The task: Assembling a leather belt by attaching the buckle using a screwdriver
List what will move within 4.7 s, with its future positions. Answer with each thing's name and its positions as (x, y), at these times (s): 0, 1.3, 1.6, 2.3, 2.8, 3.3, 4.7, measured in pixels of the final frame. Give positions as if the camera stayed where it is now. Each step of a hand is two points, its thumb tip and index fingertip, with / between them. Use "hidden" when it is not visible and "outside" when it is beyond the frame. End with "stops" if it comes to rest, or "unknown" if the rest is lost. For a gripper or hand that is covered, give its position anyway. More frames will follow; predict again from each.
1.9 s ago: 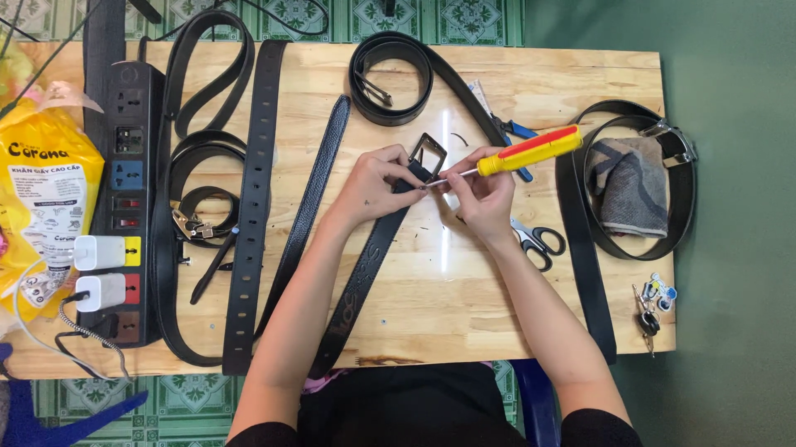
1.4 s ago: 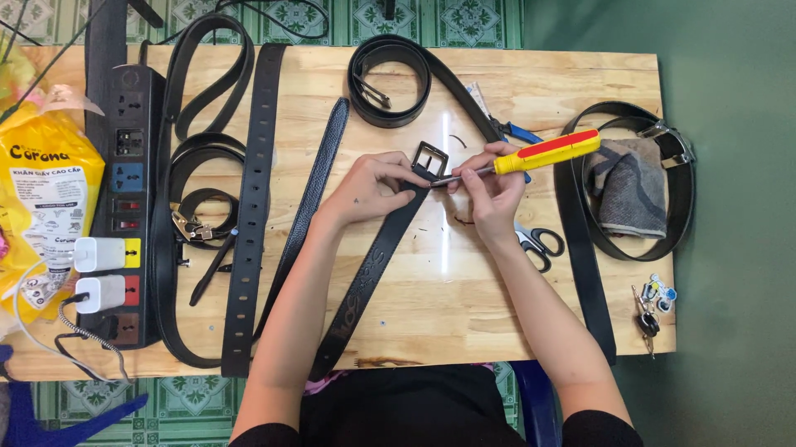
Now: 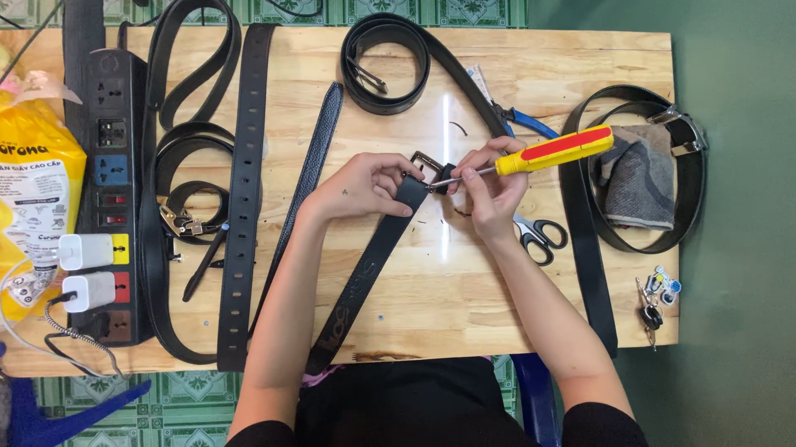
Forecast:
yellow and red screwdriver: (527, 159) (471, 208) (454, 219) (462, 170) (440, 202) (439, 207) (445, 195)
right hand: (466, 166)/(493, 145) (420, 199)/(431, 172) (407, 209)/(406, 196) (424, 190)/(416, 178) (403, 203)/(412, 192) (405, 210)/(409, 206) (413, 202)/(411, 198)

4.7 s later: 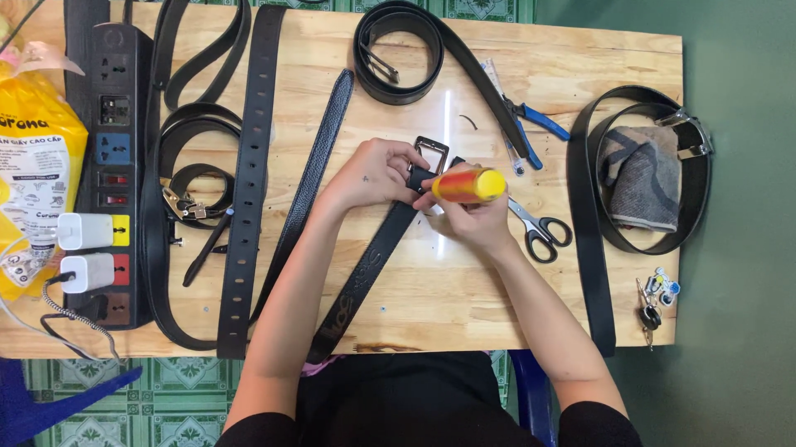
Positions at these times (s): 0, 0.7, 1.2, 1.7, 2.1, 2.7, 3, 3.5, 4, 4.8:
yellow and red screwdriver: (459, 186) (481, 200) (464, 179) (471, 172) (459, 183) (452, 163) (480, 164) (479, 185) (482, 192) (454, 209)
right hand: (427, 192)/(425, 188) (420, 202)/(429, 191) (429, 190)/(425, 184) (431, 188)/(427, 181) (424, 193)/(419, 192) (429, 184)/(429, 174) (432, 189)/(431, 173) (425, 190)/(428, 175) (430, 192)/(432, 189) (422, 199)/(418, 193)

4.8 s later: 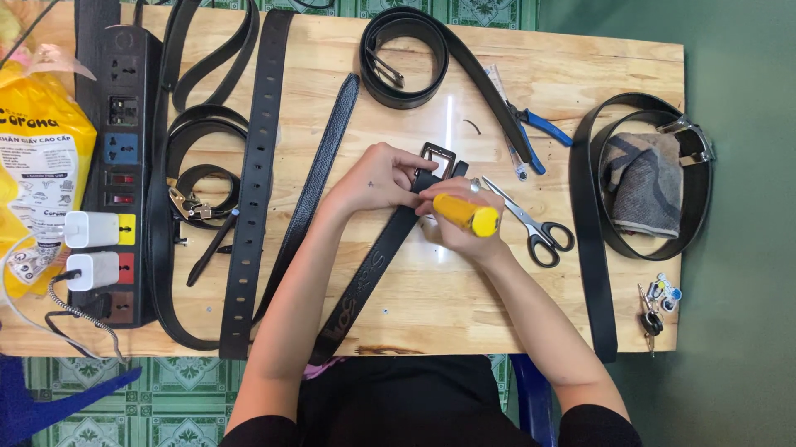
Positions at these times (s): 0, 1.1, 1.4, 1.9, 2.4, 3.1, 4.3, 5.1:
yellow and red screwdriver: (458, 211) (447, 206) (461, 200) (469, 188) (460, 199) (464, 214) (535, 179) (500, 162)
black embossed leather belt with buckle: (377, 256) (375, 257) (375, 257) (375, 257) (375, 257) (376, 257) (363, 235) (335, 215)
left hand: (418, 207)/(431, 167) (416, 204)/(432, 168) (421, 206)/(434, 167) (423, 209)/(434, 169) (421, 205)/(434, 167) (418, 204)/(432, 166) (418, 153)/(392, 116) (307, 97)/(329, 98)
right hand: (427, 201)/(423, 195) (420, 203)/(430, 201) (423, 197)/(426, 194) (431, 198)/(425, 190) (416, 202)/(425, 185) (431, 215)/(427, 198) (496, 172)/(488, 173) (496, 159)/(499, 144)

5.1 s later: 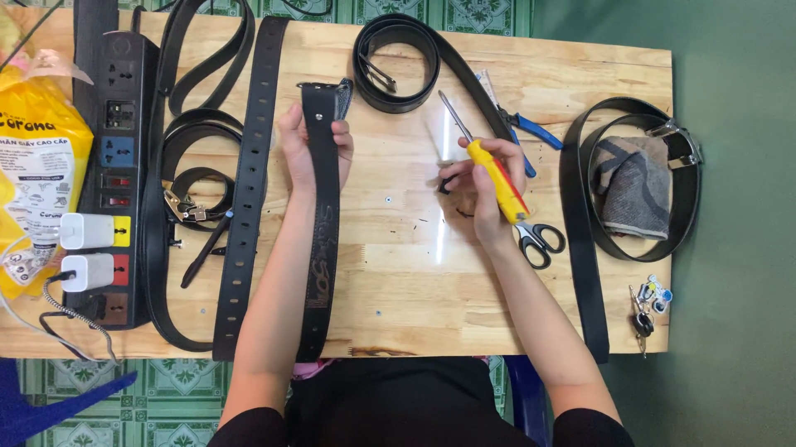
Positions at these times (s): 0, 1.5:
yellow and red screwdriver: (486, 164) (457, 165)
left hand: (298, 101)/(319, 102) (373, 117)/(363, 108)
right hand: (481, 161)/(485, 146) (465, 173)/(472, 158)

